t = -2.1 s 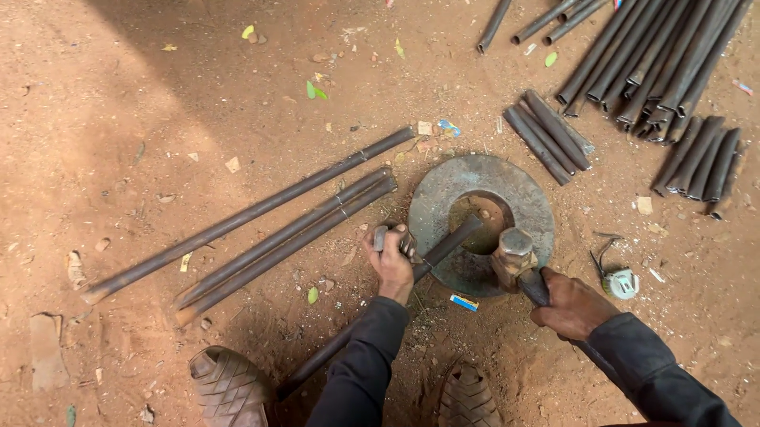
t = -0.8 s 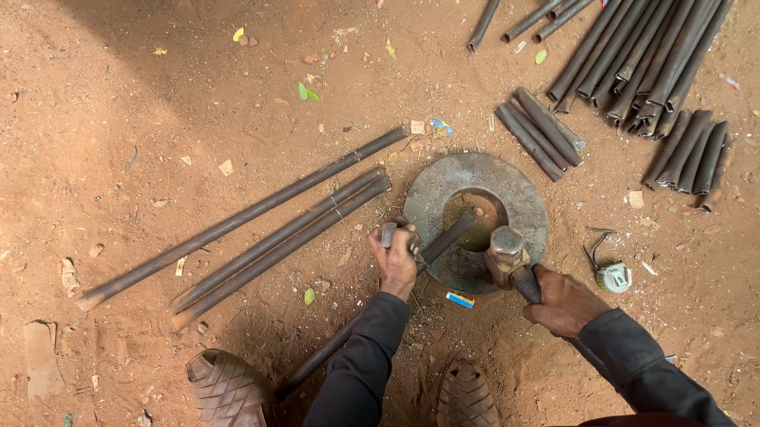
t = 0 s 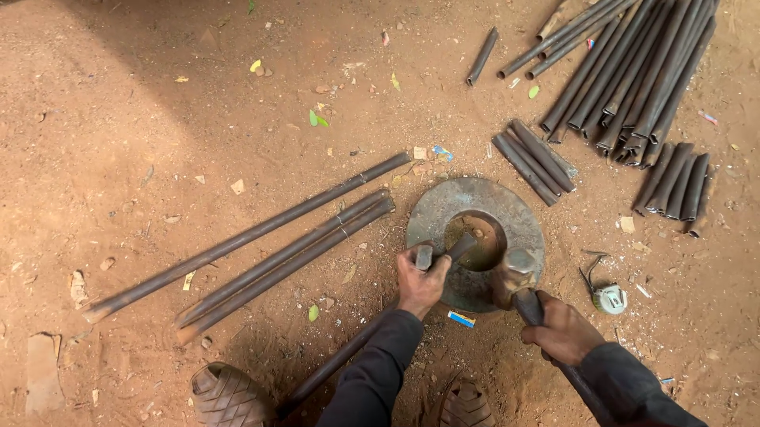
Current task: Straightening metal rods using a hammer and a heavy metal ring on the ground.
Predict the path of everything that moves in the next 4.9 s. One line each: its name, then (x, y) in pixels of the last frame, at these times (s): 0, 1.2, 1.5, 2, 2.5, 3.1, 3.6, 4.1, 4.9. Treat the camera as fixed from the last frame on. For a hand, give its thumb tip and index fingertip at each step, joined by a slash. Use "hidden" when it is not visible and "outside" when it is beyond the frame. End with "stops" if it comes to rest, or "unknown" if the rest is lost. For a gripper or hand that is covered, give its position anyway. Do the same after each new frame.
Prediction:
short-handled sledgehammer: (524, 297) (501, 251) (528, 304) (528, 333) (528, 339) (532, 342) (547, 289) (683, 129) (533, 295)
steel chisel: (424, 257) (372, 247) (405, 299) (399, 286) (385, 245) (394, 238) (419, 239) (444, 245) (345, 330)
left hand: (445, 258)/(441, 263) (403, 249)/(392, 247) (423, 318)/(409, 303) (414, 301)/(393, 295) (411, 241)/(396, 241) (410, 235)/(396, 230) (441, 243)/(416, 232) (461, 252)/(455, 254) (364, 355)/(343, 314)
right hand: (525, 337)/(530, 315) (501, 309)/(497, 294) (523, 351)/(530, 339) (530, 382)/(528, 359) (523, 392)/(519, 365) (528, 397)/(529, 371) (544, 351)/(543, 319) (617, 234)/(631, 203) (540, 339)/(541, 307)

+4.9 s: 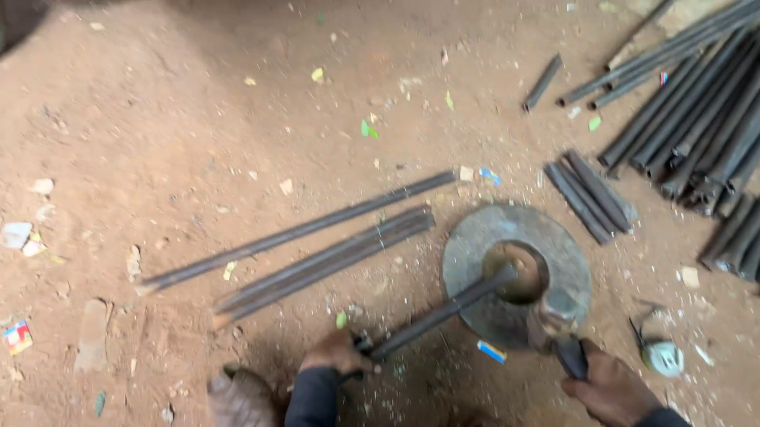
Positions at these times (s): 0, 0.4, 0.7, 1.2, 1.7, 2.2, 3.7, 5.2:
short-handled sledgehammer: (563, 334) (546, 334) (544, 336) (548, 339) (543, 336) (542, 334) (547, 342) (546, 342)
steel chisel: (361, 343) (325, 217) (326, 214) (342, 263) (342, 257) (403, 308) (402, 273) (408, 275)
long dark metal rod: (386, 348) (291, 243) (294, 232) (289, 239) stops
long dark metal rod with rusty tip: (324, 272) (324, 272) (324, 272) (323, 272) (324, 274) (397, 327) (416, 320) (411, 322)
left hand: (376, 371)/(361, 326) (322, 223)/(310, 221) (326, 220)/(309, 222) (352, 271)/(339, 250) (350, 266)/(333, 252) (415, 325)/(411, 310) (423, 263)/(405, 260) (422, 267)/(412, 261)
right hand: (567, 385)/(571, 349) (564, 377)/(565, 347) (563, 378)/(562, 351) (563, 383)/(565, 366) (551, 389)/(569, 381) (550, 383)/(560, 368) (547, 388)/(560, 376) (540, 389)/(558, 380)

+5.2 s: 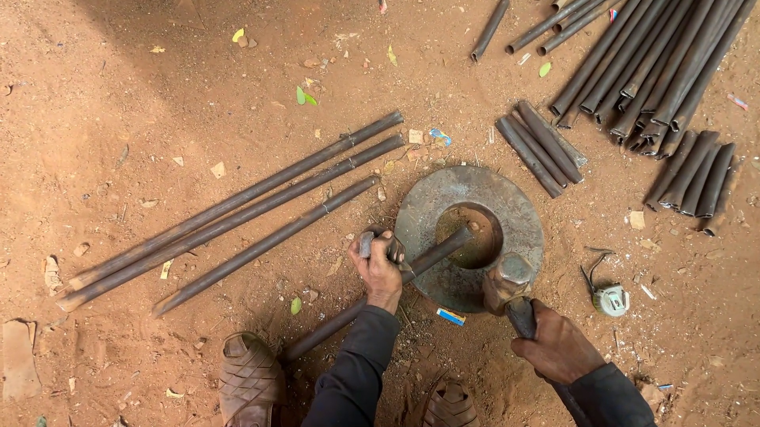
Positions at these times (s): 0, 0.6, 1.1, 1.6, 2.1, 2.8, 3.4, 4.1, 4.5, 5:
short-handled sledgehammer: (514, 298) (513, 298) (515, 300) (516, 287) (563, 232) (651, 238) (529, 289) (548, 337) (546, 344) (540, 349)
steel chisel: (372, 246) (372, 247) (381, 242) (406, 242) (432, 249) (429, 249) (372, 246) (407, 283) (399, 264) (388, 236)
long dark metal rod with rusty tip: (376, 295) (377, 296) (377, 296) (377, 292) (366, 302) (362, 308) (400, 322) (393, 304) (388, 286) (389, 290)
left hand: (385, 235)/(375, 230) (386, 237)/(377, 233) (402, 241)/(383, 232) (435, 249)/(418, 237) (445, 248)/(440, 259) (447, 252)/(442, 253) (398, 233)/(384, 233) (420, 309)/(404, 293) (413, 287)/(397, 268) (398, 229)/(393, 224)
right hand: (510, 345)/(527, 333) (513, 346)/(528, 330) (515, 345)/(528, 330) (508, 332)/(518, 316) (538, 308)/(543, 261) (542, 289)/(543, 269) (518, 348)/(525, 332) (535, 387)/(545, 375) (534, 399)/(543, 386) (531, 405)/(536, 384)

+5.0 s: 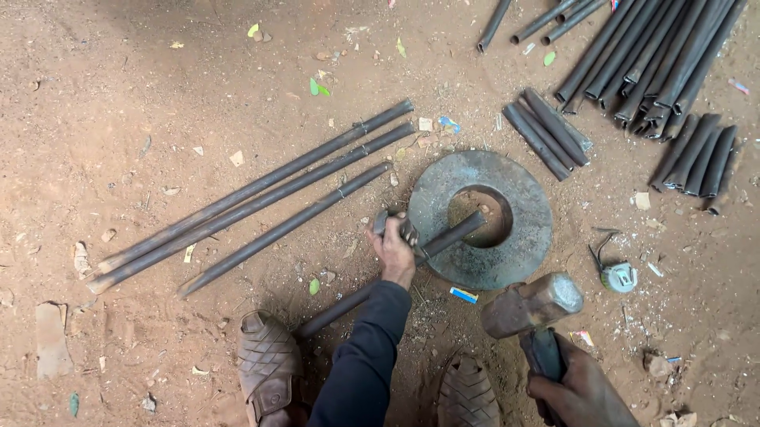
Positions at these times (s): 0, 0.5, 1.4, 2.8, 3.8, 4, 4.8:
short-handled sledgehammer: (536, 326) (537, 328) (491, 250) (507, 281) (517, 281) (517, 281) (522, 267)
steel chisel: (387, 224) (389, 224) (439, 255) (400, 265) (381, 238) (384, 238) (421, 231)
long dark metal rod with rusty tip: (389, 276) (391, 277) (389, 297) (387, 283) (387, 289) (386, 290) (386, 273)
left hand: (397, 217)/(392, 214) (400, 216)/(399, 212) (450, 251)/(429, 241) (414, 287)/(389, 271) (389, 229)/(382, 225) (393, 229)/(390, 226) (442, 232)/(426, 225)
right hand: (527, 379)/(533, 359) (528, 385)/(531, 360) (507, 308)/(508, 284) (539, 318)/(533, 294) (537, 322)/(539, 305) (532, 323)/(535, 306) (514, 310)/(520, 305)

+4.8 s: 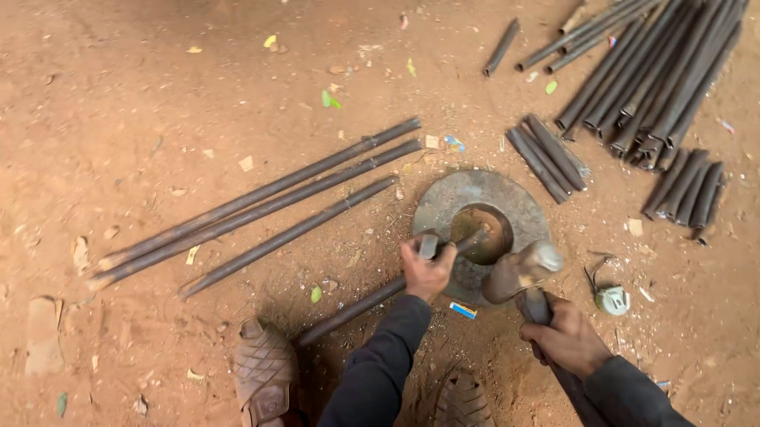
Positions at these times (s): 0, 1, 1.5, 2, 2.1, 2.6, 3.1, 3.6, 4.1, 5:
short-handled sledgehammer: (528, 287) (538, 262) (567, 276) (640, 229) (643, 195) (512, 255) (541, 277) stops
steel chisel: (429, 247) (385, 245) (402, 238) (427, 246) (437, 250) (404, 254) (361, 300) (297, 197) (308, 224) (388, 284)
long dark metal rod with rusty tip: (393, 287) (401, 289) (393, 295) (390, 293) (393, 295) (385, 305) (389, 301) (319, 199) stops
long dark metal rod: (289, 236) (289, 236) (289, 236) (289, 236) (289, 236) (289, 236) (289, 236) (289, 236) (293, 240) (392, 297)
left hand: (450, 248)/(434, 241) (402, 237)/(400, 235) (413, 232)/(407, 233) (446, 248)/(426, 243) (457, 255)/(445, 265) (428, 252)/(403, 246) (366, 323)/(353, 300) (309, 216)/(293, 195) (314, 236)/(300, 223) (399, 305)/(391, 286)
right hand: (521, 330)/(525, 325) (529, 316)/(535, 297) (553, 332)/(556, 309) (599, 294)/(606, 260) (609, 268)/(608, 250) (506, 308)/(516, 302) (551, 312)/(561, 296) (546, 313)/(557, 298) stops

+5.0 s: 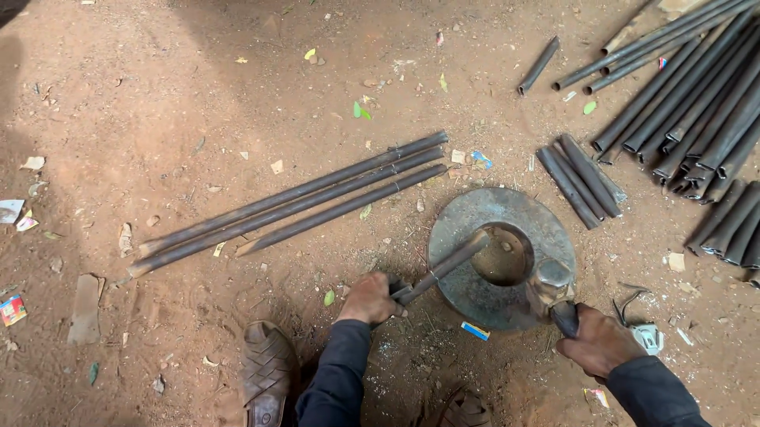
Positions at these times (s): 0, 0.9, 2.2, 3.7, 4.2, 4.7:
short-handled sledgehammer: (556, 301) (557, 302) (555, 306) (558, 312) (550, 304) (526, 281)
steel chisel: (399, 293) (405, 295) (410, 258) (422, 258) (458, 266) (467, 284)
long dark metal rod: (392, 302) (404, 305) (412, 300) (414, 304) (408, 299) (408, 315)
left hand: (407, 315)/(402, 295) (411, 319)/(405, 299) (422, 246)/(419, 245) (443, 259)/(434, 257) (473, 263)/(467, 273) (478, 280)/(460, 272)
right hand: (561, 343)/(576, 329) (559, 343)/(572, 332) (553, 347)/(572, 339) (556, 355)/(572, 342) (537, 350)/(553, 314) (528, 319)/(535, 290)

